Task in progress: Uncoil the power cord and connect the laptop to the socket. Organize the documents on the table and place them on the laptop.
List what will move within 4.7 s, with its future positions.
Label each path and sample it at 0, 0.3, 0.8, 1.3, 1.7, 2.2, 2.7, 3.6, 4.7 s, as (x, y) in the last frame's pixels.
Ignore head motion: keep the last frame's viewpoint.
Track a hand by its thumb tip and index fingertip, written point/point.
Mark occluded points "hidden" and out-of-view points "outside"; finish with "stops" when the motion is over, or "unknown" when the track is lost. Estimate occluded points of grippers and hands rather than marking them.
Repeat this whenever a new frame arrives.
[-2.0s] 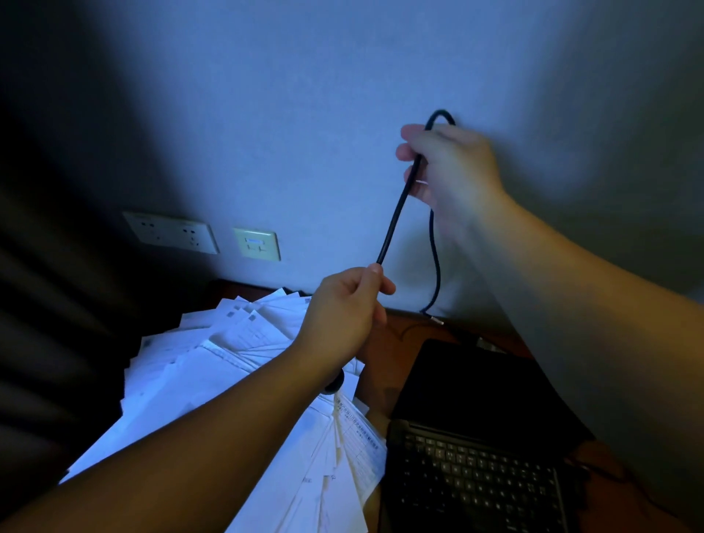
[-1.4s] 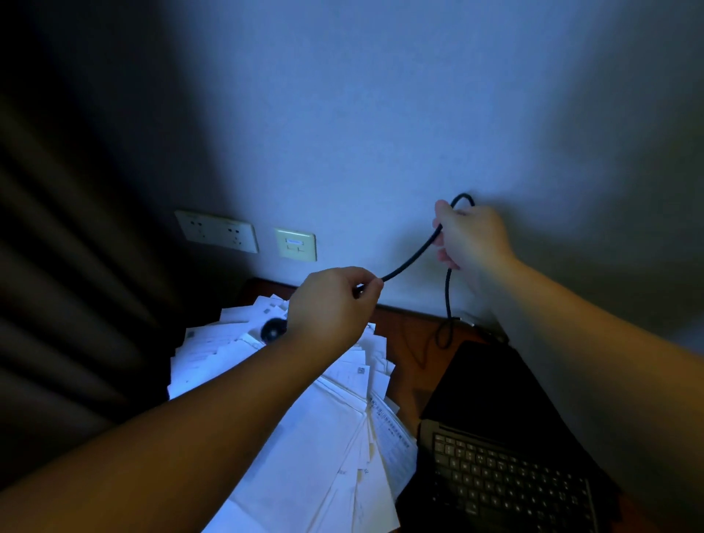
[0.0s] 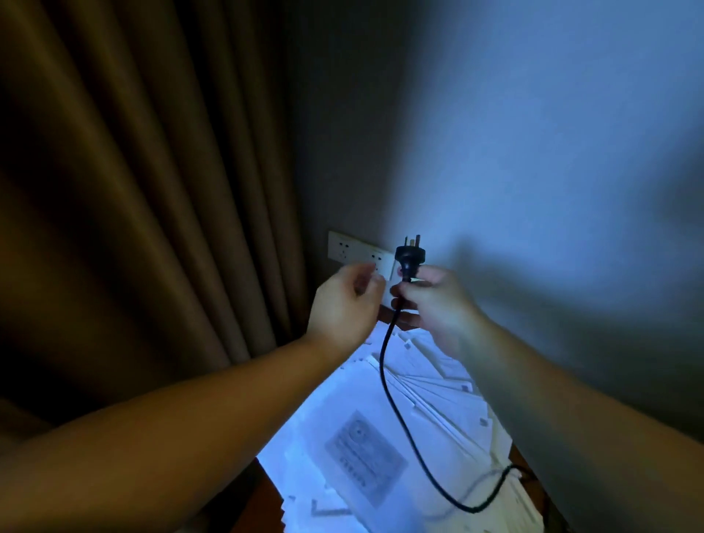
black power cord with plug: (398, 415) (375, 411) (363, 403) (362, 394) (363, 400) (366, 402) (367, 394) (378, 372) (378, 372)
left hand: (374, 275)/(376, 269) (369, 277)/(372, 283) (364, 283)/(369, 292) (368, 277)/(365, 291) (367, 277)/(369, 287) (367, 273)/(372, 283) (370, 268)/(370, 282) (429, 374)/(420, 344) outside
right hand: (398, 289)/(393, 278) (370, 298)/(357, 289) (369, 301)/(358, 302) (365, 292)/(356, 281) (373, 293)/(361, 276) (374, 292)/(368, 273) (381, 306)/(383, 288) (455, 389)/(455, 352) outside/(466, 521)

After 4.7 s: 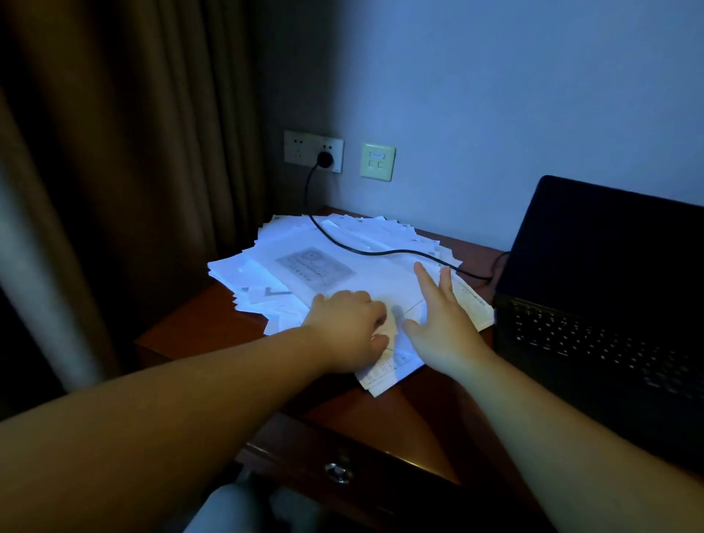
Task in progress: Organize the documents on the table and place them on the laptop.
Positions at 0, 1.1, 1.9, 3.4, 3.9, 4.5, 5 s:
paper stack with gray stamped certificate on top: (336, 275) (336, 275) (336, 275) (327, 280) (326, 283) (373, 334) (405, 337)
left hand: (387, 332)/(376, 322) (400, 294)/(400, 286) (401, 295)/(403, 278) (404, 294)/(405, 275) (395, 285)/(405, 277) (403, 284)/(417, 268) (391, 261)/(396, 197)
right hand: (399, 311)/(416, 260) (411, 276)/(417, 258) (418, 265)/(419, 253) (432, 253)/(429, 250) (397, 277)/(422, 238) (452, 300)/(434, 254) (514, 321)/(481, 267)

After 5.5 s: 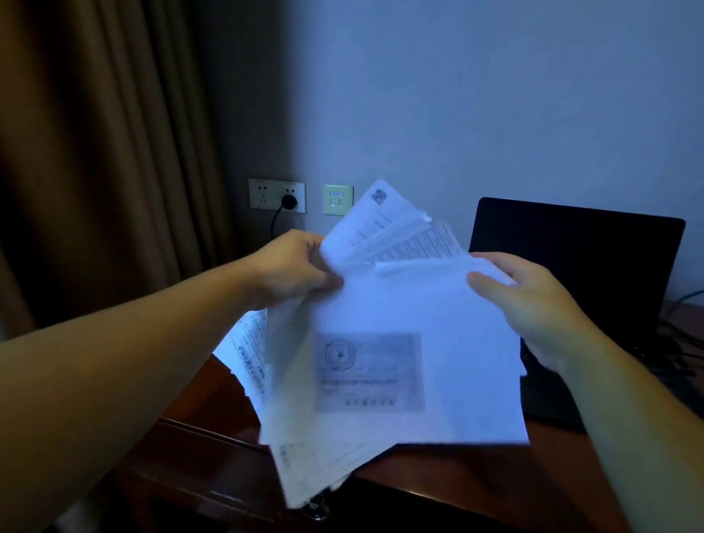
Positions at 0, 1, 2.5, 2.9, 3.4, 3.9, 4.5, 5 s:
paper stack with gray stamped certificate on top: (385, 346) (399, 311) (408, 336) (412, 331) (419, 322) (408, 325) (382, 334) (376, 331)
left hand: (335, 288)/(344, 276) (319, 288)/(326, 280) (322, 309)/(323, 293) (315, 311)/(316, 294) (310, 300)/(310, 286) (295, 294)/(305, 291) (280, 292)/(295, 281) (275, 272)/(312, 290)
right hand: (469, 276)/(459, 262) (458, 325)/(453, 310) (462, 345)/(468, 330) (475, 344)/(481, 324) (480, 337)/(488, 320) (467, 345)/(476, 318) (431, 338)/(431, 330) (416, 338)/(414, 318)

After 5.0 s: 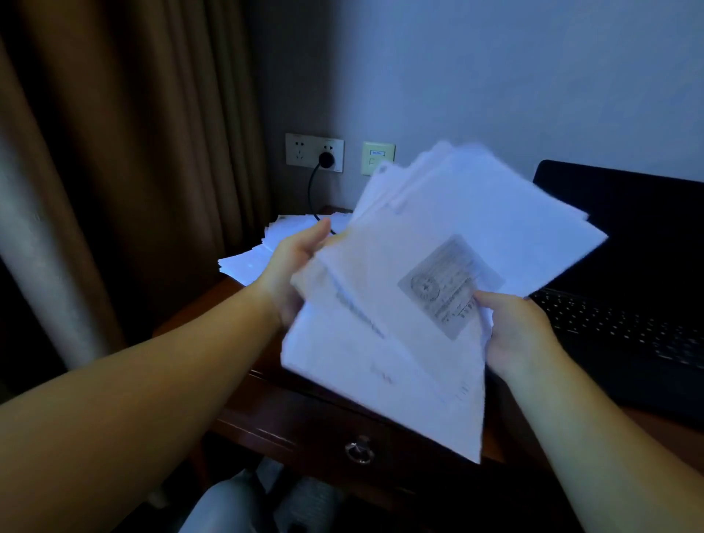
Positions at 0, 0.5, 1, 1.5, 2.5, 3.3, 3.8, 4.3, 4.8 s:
paper stack with gray stamped certificate on top: (429, 291) (464, 262) (441, 259) (378, 243) (413, 269) (511, 258) (513, 258) (581, 278) (617, 327)
left hand: (330, 224)/(365, 245) (332, 254)/(391, 257) (407, 299)/(406, 287) (360, 273)/(353, 255) (371, 220)/(366, 191) (475, 260)/(480, 245) (446, 320)/(451, 303) (494, 274)/(464, 246) (515, 310)/(539, 301)

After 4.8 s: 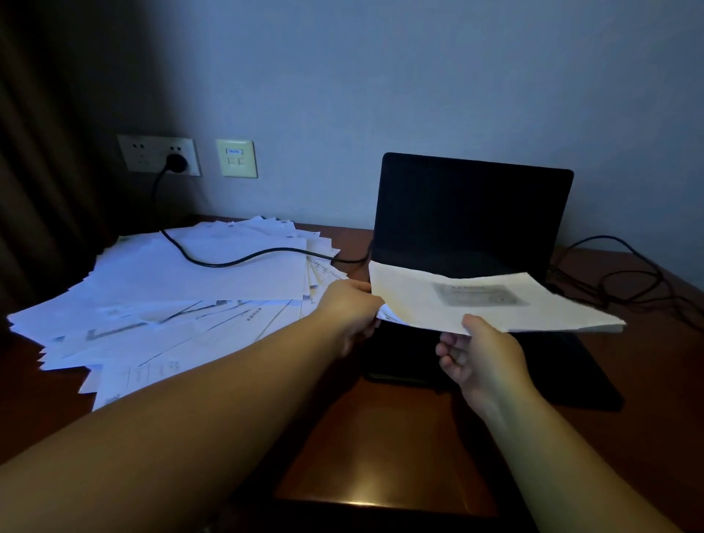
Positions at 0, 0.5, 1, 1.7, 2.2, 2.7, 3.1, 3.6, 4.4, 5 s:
paper stack with gray stamped certificate on top: (479, 300) (487, 322) (504, 332) stops
paper stack with blank top sheet: (209, 280) (209, 280) (209, 280) (209, 280) (209, 280) (192, 280) (192, 282) (190, 279) (203, 280) (240, 302)
left hand: (369, 314)/(383, 305) (384, 315)/(392, 313) (323, 285)/(328, 270) (282, 299)/(280, 260) (269, 298)/(282, 270) (239, 295)/(250, 284) (259, 284)/(271, 291) (260, 284)/(286, 259) (260, 299)/(268, 290) (284, 320)/(312, 277)
right hand: (460, 321)/(447, 322) (447, 315)/(413, 343) (354, 294)/(344, 297) (303, 279)/(297, 259) (302, 273)/(291, 257) (298, 269)/(289, 255) (296, 259)/(302, 237) (280, 249)/(324, 215) (241, 272)/(264, 268) (309, 291)/(323, 262)

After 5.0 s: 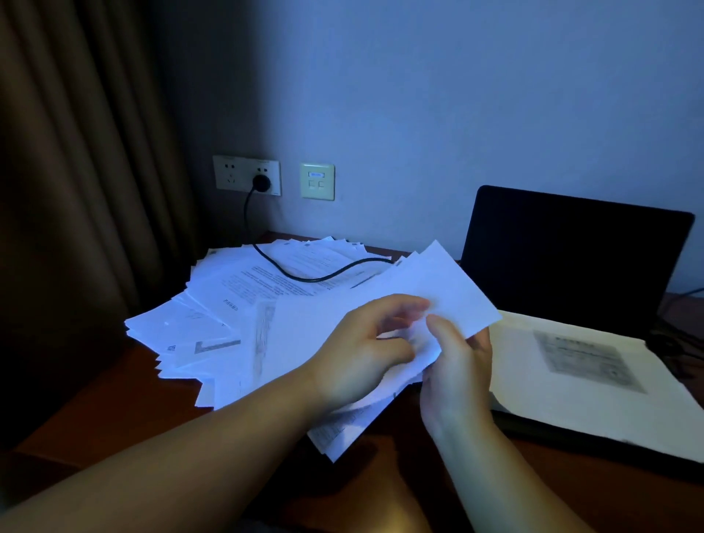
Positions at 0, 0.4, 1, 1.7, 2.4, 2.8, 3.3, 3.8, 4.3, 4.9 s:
paper stack with blank top sheet: (347, 330) (355, 333) (405, 353) (409, 340) (414, 366) (409, 376) (420, 375) (421, 370) (429, 377) (445, 344)
left hand: (406, 356)/(429, 313) (474, 334)/(455, 292) (450, 304)/(423, 260) (345, 305)/(353, 290) (338, 320)/(347, 305) (332, 330)/(331, 306) (331, 336)/(336, 313) (330, 331)/(336, 312) (321, 334)/(329, 313) (313, 311)/(323, 310)
right hand: (426, 328)/(431, 296) (451, 336)/(451, 308) (483, 340)/(490, 291) (484, 308)/(489, 294) (492, 338)/(495, 328) (482, 350)/(489, 331) (500, 358)/(504, 353) (485, 362)/(498, 337) (493, 366)/(502, 355) (519, 356)/(548, 331)

